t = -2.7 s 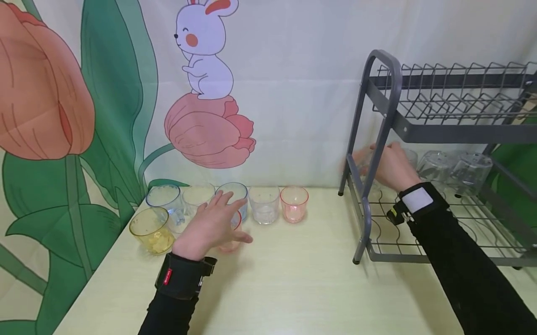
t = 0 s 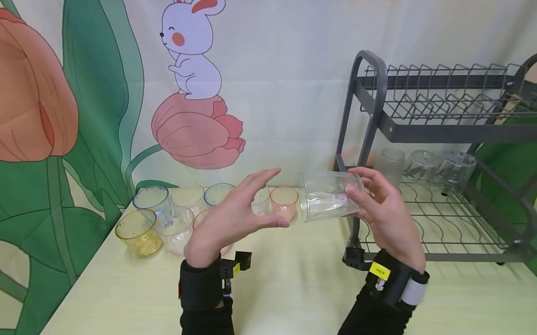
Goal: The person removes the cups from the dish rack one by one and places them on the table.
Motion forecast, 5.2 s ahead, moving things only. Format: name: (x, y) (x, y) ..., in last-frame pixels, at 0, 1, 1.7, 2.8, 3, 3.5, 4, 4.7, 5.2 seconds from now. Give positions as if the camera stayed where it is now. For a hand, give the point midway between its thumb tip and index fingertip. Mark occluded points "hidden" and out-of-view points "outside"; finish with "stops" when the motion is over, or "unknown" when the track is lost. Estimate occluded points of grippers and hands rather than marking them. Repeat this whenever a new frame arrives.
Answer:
clear smooth glass tumbler: (331, 195) (313, 194) (308, 190) (261, 215) (261, 218) (254, 229) stops
left hand: (277, 192) (291, 190) (288, 187) (257, 205) (259, 209) (257, 212) stops
right hand: (333, 178) (313, 179) (316, 179) (362, 178) (364, 172) (369, 156) (368, 153) (365, 154) (364, 158)

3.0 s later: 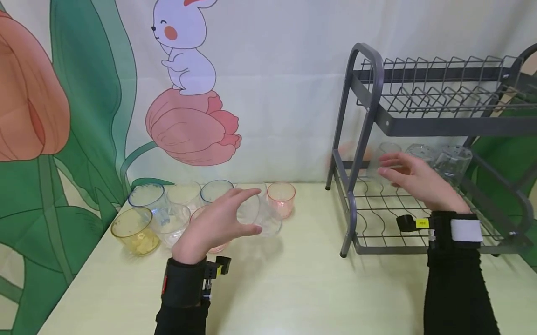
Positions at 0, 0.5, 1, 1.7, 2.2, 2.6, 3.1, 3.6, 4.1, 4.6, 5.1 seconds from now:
clear smooth glass tumbler: (258, 215) (251, 226) (251, 228) stops
frosted textured glass tumbler: (383, 163) (383, 163) (383, 163) (384, 164) (382, 164) (381, 164) (384, 160) (395, 167) (405, 167) (412, 167) (414, 173)
left hand: (256, 206) (254, 209) (254, 211) (253, 210) (254, 211) (256, 213) (260, 211) (263, 209) (264, 207) (269, 204) (276, 200)
right hand: (361, 167) (366, 151) (365, 148) (362, 149) (361, 153) (358, 155) (363, 142) (383, 157) (393, 159) (405, 156) (413, 159)

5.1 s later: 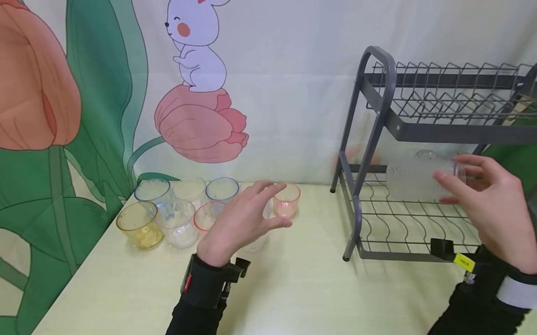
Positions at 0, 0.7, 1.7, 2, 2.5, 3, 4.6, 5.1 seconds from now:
frosted textured glass tumbler: (424, 179) (391, 180) (345, 188) (337, 189) (341, 185) (336, 180) (327, 183) (318, 190)
left hand: (281, 200) (293, 196) (306, 198) (303, 195) (303, 191) (300, 183) (316, 177) (314, 183)
right hand: (422, 165) (389, 166) (351, 170) (345, 169) (341, 166) (344, 161) (379, 154) (386, 159)

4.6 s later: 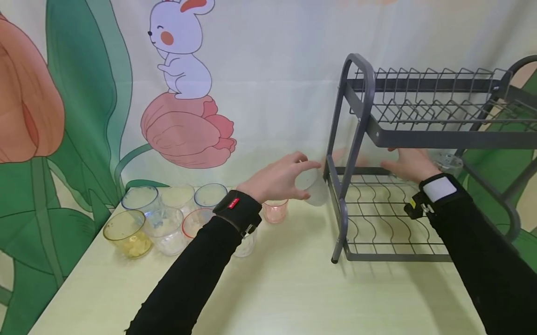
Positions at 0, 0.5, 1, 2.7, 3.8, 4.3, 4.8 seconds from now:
frosted textured glass tumbler: (312, 187) (305, 194) (302, 197) stops
clear faceted glass tumbler: (409, 169) (405, 167) (404, 167) (405, 171) (421, 180) (429, 198) (422, 198)
right hand: (365, 156) (372, 161) (381, 162) (388, 160) (403, 165) (417, 184) (413, 184)

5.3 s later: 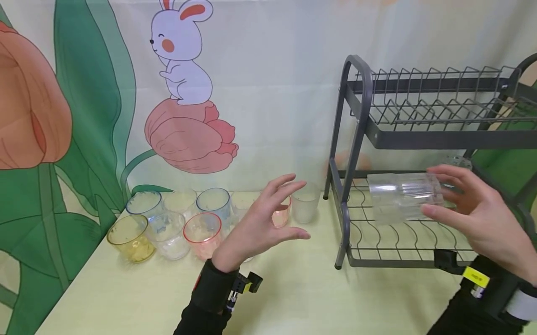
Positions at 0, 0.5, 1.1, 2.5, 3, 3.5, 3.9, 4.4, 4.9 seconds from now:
clear faceted glass tumbler: (405, 197) (379, 200) (357, 205) (336, 211) (319, 213) (301, 212) (286, 220) (283, 229) (279, 230)
left hand: (297, 205) (304, 206) (312, 210) (304, 209) (294, 207) (286, 204) (280, 208) (282, 216) (283, 220)
right hand: (401, 186) (380, 188) (359, 191) (344, 190) (367, 181) (372, 167) (396, 160) (413, 160) (413, 160)

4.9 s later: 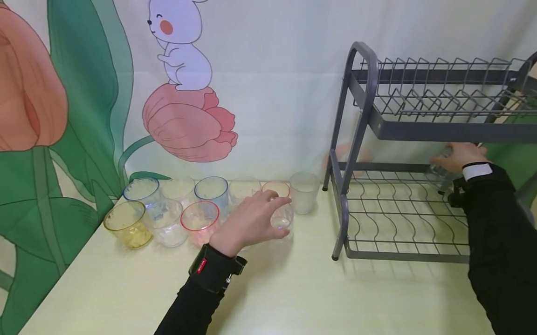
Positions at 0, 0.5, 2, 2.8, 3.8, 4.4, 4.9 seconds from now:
clear faceted glass tumbler: (444, 168) (447, 168) (446, 169) (430, 169) (462, 190) hidden hidden
left hand: (281, 211) (282, 213) (283, 209) (300, 199) (315, 190) (331, 191) (331, 190)
right hand: (415, 154) (416, 159) (414, 157) (401, 157) (410, 171) (389, 172) (368, 172)

